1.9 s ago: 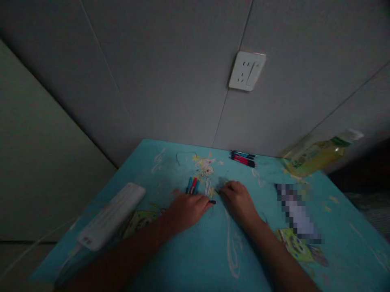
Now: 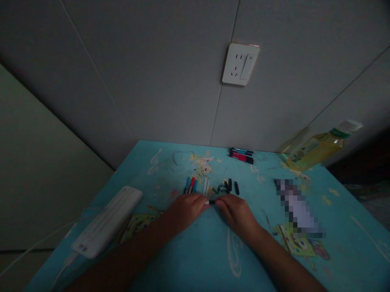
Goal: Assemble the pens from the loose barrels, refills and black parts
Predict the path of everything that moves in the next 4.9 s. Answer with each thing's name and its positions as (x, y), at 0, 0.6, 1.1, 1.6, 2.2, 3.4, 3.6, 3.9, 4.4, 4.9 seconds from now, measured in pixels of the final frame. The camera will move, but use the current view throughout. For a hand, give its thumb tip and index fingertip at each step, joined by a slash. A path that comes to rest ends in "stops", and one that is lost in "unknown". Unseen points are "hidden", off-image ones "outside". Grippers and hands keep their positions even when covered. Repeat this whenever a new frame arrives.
black pen grip: (212, 203) (211, 205) (212, 206) (213, 204) (216, 196) (240, 190) stops
white pen refill: hidden hidden hidden hidden (208, 196) (206, 193) (207, 195) (211, 199) (204, 187) (206, 190)
left hand: (208, 206)/(206, 204) (205, 208)/(202, 206) (205, 208)/(204, 204) (206, 207)/(204, 203) (202, 200)/(203, 199) (201, 198)/(201, 197) (201, 199)/(201, 199) (204, 202)/(203, 203) (197, 192)/(195, 193) (200, 196)/(198, 197)
right hand: (218, 203)/(216, 207) (212, 210)/(210, 205) (212, 211)/(209, 203) (213, 208)/(212, 200) (221, 199)/(218, 197) (242, 189)/(242, 190) (242, 186)/(239, 186) (221, 202)/(217, 199) (218, 195)/(219, 196) (212, 201)/(209, 194)

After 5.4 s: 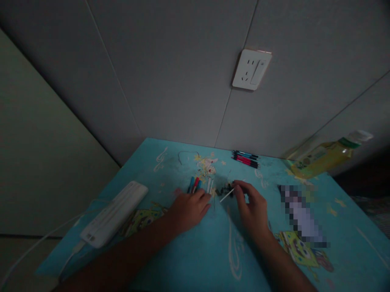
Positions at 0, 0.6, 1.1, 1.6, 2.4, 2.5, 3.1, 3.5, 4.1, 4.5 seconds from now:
white pen barrel: hidden hidden hidden hidden hidden hidden (212, 201) (207, 197) (188, 178) (186, 178)
white pen refill: (227, 195) (214, 195) (213, 188) stops
left hand: (208, 204)/(210, 199) (203, 205)/(206, 206) (208, 208)/(210, 203) (198, 203)/(204, 206) (204, 205)/(206, 207) (205, 206)/(206, 207) (210, 206)/(214, 203) (206, 193)/(201, 179) (183, 167)/(185, 162) (188, 170)/(188, 163)
right hand: (239, 190)/(235, 184) (215, 200)/(212, 199) (213, 207)/(210, 205) (212, 211)/(209, 204) (212, 206)/(210, 201) (213, 206)/(209, 201) (218, 204)/(213, 201) (211, 207)/(207, 202) (218, 200)/(213, 196) (223, 198)/(214, 200)

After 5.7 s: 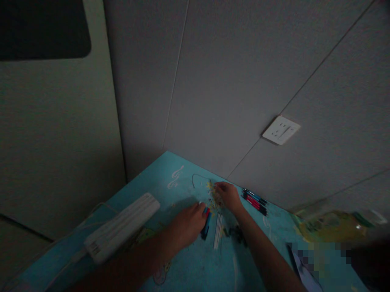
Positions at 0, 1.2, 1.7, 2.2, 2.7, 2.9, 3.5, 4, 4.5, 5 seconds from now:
red pen barrel: (255, 205) (255, 205) (255, 205) (254, 205) (235, 221) (219, 239) (223, 239) (219, 237) (218, 241) (214, 234)
black pen grip: hidden hidden hidden hidden (228, 211) (229, 220) (233, 243) (230, 240) (231, 244) (227, 236)
left hand: (201, 219)/(205, 219) (203, 218)/(204, 217) (205, 220)/(207, 216) (207, 232)/(212, 217) (217, 229)/(226, 216) (211, 234)/(214, 235) (212, 237)/(223, 231) (213, 241)/(209, 241) (219, 243)/(204, 246) (219, 237)/(205, 240)
right hand: (216, 186)/(214, 186) (213, 194)/(213, 196) (228, 197)/(225, 191) (257, 209)/(256, 208) (246, 228)/(239, 224) (231, 250)/(223, 246) (244, 241)/(241, 261) (244, 251)/(240, 243) (244, 257)/(242, 246) (251, 244)/(246, 239)

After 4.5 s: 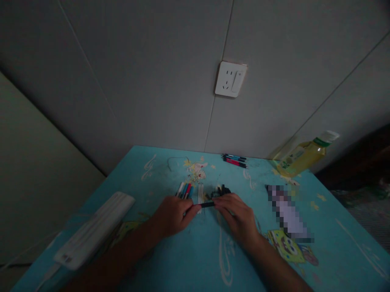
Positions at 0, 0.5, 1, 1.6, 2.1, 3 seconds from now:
red pen barrel: (196, 207) (194, 202) (193, 203) (194, 205) (199, 213) (200, 215)
black pen grip: (208, 204) (205, 200) (206, 200) (206, 203) (209, 212) (206, 216)
left hand: (198, 208)/(188, 215) (196, 204)/(187, 210) (197, 204)/(187, 211) (198, 207)/(188, 210) (201, 215)/(189, 215) (196, 215)/(197, 209)
right hand: (219, 210)/(214, 203) (225, 198)/(222, 195) (221, 203)/(219, 203) (222, 202)/(218, 198) (211, 215)/(212, 219) (207, 220)/(211, 225)

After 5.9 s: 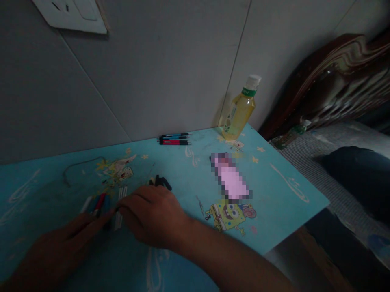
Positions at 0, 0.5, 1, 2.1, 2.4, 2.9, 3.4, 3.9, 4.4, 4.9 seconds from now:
black pen grip: hidden hidden (125, 201) (170, 179) (170, 183) stops
white pen refill: hidden hidden (134, 200) (119, 195) (123, 201) (111, 193) (106, 201) (125, 206) (99, 218) (108, 206)
right hand: (122, 212)/(121, 207) (125, 212)/(121, 205) (137, 205)/(127, 199) (173, 167)/(174, 163) (161, 165)/(164, 165) (138, 184)/(142, 184) (107, 215)/(98, 207) (131, 186)/(134, 174) (100, 218)/(100, 211) (109, 227)/(110, 220)

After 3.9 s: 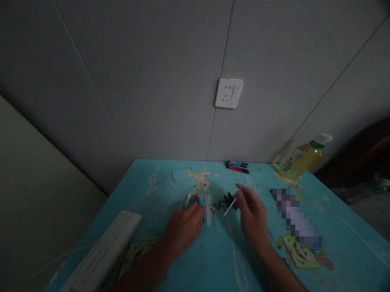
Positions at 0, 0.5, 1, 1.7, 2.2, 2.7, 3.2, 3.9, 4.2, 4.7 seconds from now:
red pen barrel: hidden hidden hidden (210, 209) (223, 201) (199, 208) stops
white pen refill: (230, 208) (202, 211) (202, 204) hidden hidden hidden hidden hidden hidden hidden
left hand: (202, 213)/(204, 212) (197, 211)/(197, 211) (190, 200)/(195, 192) (207, 206)/(211, 205) (209, 208)/(210, 207) (183, 186)/(184, 190) (205, 207)/(204, 198) unknown
right hand: (237, 195)/(234, 187) (204, 211)/(201, 206) (203, 220)/(202, 216) (217, 211)/(213, 209) (233, 198)/(228, 197) (202, 220)/(195, 215) (209, 217)/(204, 213) (200, 183)/(200, 185) (188, 171)/(189, 173) (203, 172)/(204, 175)

